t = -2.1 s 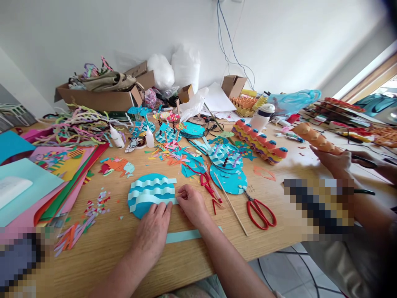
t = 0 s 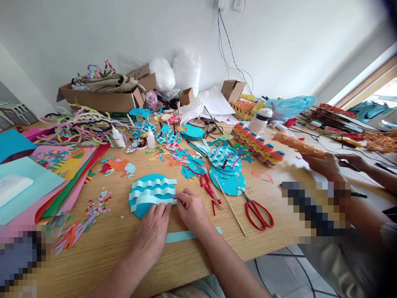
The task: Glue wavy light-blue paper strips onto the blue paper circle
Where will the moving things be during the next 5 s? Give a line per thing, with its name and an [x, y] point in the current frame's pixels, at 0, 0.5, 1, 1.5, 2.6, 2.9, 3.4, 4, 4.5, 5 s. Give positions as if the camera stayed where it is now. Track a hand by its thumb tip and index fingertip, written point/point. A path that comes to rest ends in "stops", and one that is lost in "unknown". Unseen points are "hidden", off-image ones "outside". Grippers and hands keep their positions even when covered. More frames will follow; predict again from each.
wooden skewer: [229, 204] [229, 204] [228, 201] [182, 236] [162, 250] [174, 250] [164, 249] [163, 252] [163, 252] [162, 255]
left hand: [159, 217]/[171, 205] [159, 216]/[171, 204] [131, 211]/[137, 205] [175, 244]/[184, 233] [139, 204]/[143, 203] [142, 202]/[146, 204] [145, 202]/[149, 204] stops
right hand: [180, 200]/[171, 199] [185, 197]/[177, 195] [234, 205]/[228, 202] [195, 262]/[180, 274] [168, 258]/[156, 249] [181, 258]/[169, 254] [169, 257]/[155, 250] [169, 256]/[154, 248] [168, 255]/[154, 247] [165, 255]/[153, 249]

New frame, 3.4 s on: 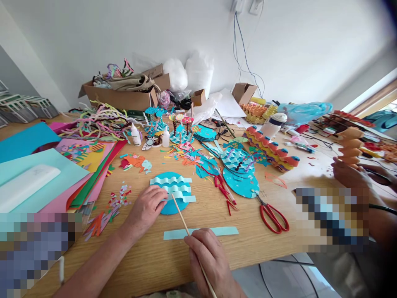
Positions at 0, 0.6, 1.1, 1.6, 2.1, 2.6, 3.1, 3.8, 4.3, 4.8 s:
wooden skewer: [192, 243] [191, 245] [190, 246] [189, 248] stops
left hand: [166, 198]/[169, 200] [165, 199]/[171, 198] [165, 200]/[171, 200] [165, 199]/[170, 201] [166, 200]/[171, 201] [167, 200]/[171, 200] [148, 212]/[162, 208] [155, 223]/[171, 215] stops

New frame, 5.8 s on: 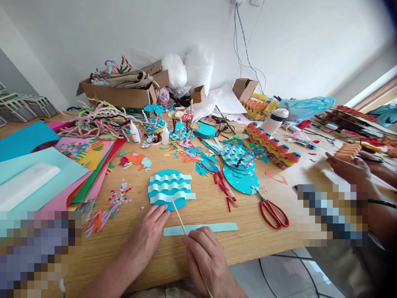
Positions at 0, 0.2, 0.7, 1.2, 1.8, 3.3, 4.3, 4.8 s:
wooden skewer: [190, 246] [202, 242] [207, 243] [205, 242] [202, 241] [197, 244] stops
left hand: [156, 220]/[172, 213] [161, 218]/[174, 209] [168, 198]/[172, 201] [163, 203]/[174, 196] [165, 204]/[174, 194] [164, 205]/[176, 194] stops
right hand: [194, 249]/[179, 243] [205, 248]/[193, 240] [207, 245]/[197, 237] [205, 243]/[196, 237] [202, 246]/[191, 238] [199, 243]/[188, 238] stops

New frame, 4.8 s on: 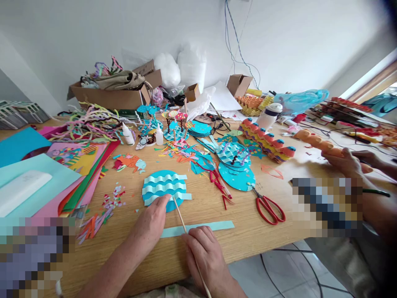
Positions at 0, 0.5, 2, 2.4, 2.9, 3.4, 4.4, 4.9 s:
wooden skewer: [191, 247] [191, 246] [202, 243] [200, 241] [173, 245] [178, 249] [170, 247] [175, 250]
left hand: [161, 207]/[171, 197] [161, 208]/[172, 197] [161, 209]/[172, 198] [147, 206]/[157, 198] [141, 208]/[149, 199] [142, 206]/[149, 205] stops
right hand: [192, 246]/[180, 242] [192, 246]/[180, 243] [202, 240]/[191, 236] [203, 248]/[191, 243] [176, 249]/[162, 244] [180, 249]/[165, 248] [171, 247]/[157, 244] [176, 252]/[161, 249]

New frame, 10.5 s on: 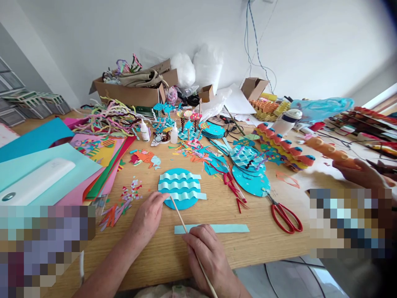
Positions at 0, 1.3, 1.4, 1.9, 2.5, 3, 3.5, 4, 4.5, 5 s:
wooden skewer: [192, 244] [190, 244] [191, 245] [191, 244] [192, 245] [192, 245] [191, 241] [192, 244] [193, 241] [236, 235]
left hand: [159, 201]/[171, 195] [160, 204]/[174, 200] [159, 205]/[174, 200] [158, 206]/[173, 202] [156, 208]/[171, 203] [156, 208]/[171, 202] [157, 208]/[170, 202] [157, 209]/[170, 203] [156, 209]/[170, 205] [165, 231]/[165, 239]
right hand: [194, 246]/[179, 239] [189, 244]/[177, 242] [190, 242]/[177, 240] [191, 242]/[178, 240] [190, 243]/[178, 243] [191, 242]/[178, 241] [190, 236]/[176, 233] [194, 244]/[180, 242] [194, 243]/[182, 241] [231, 237]/[223, 225]

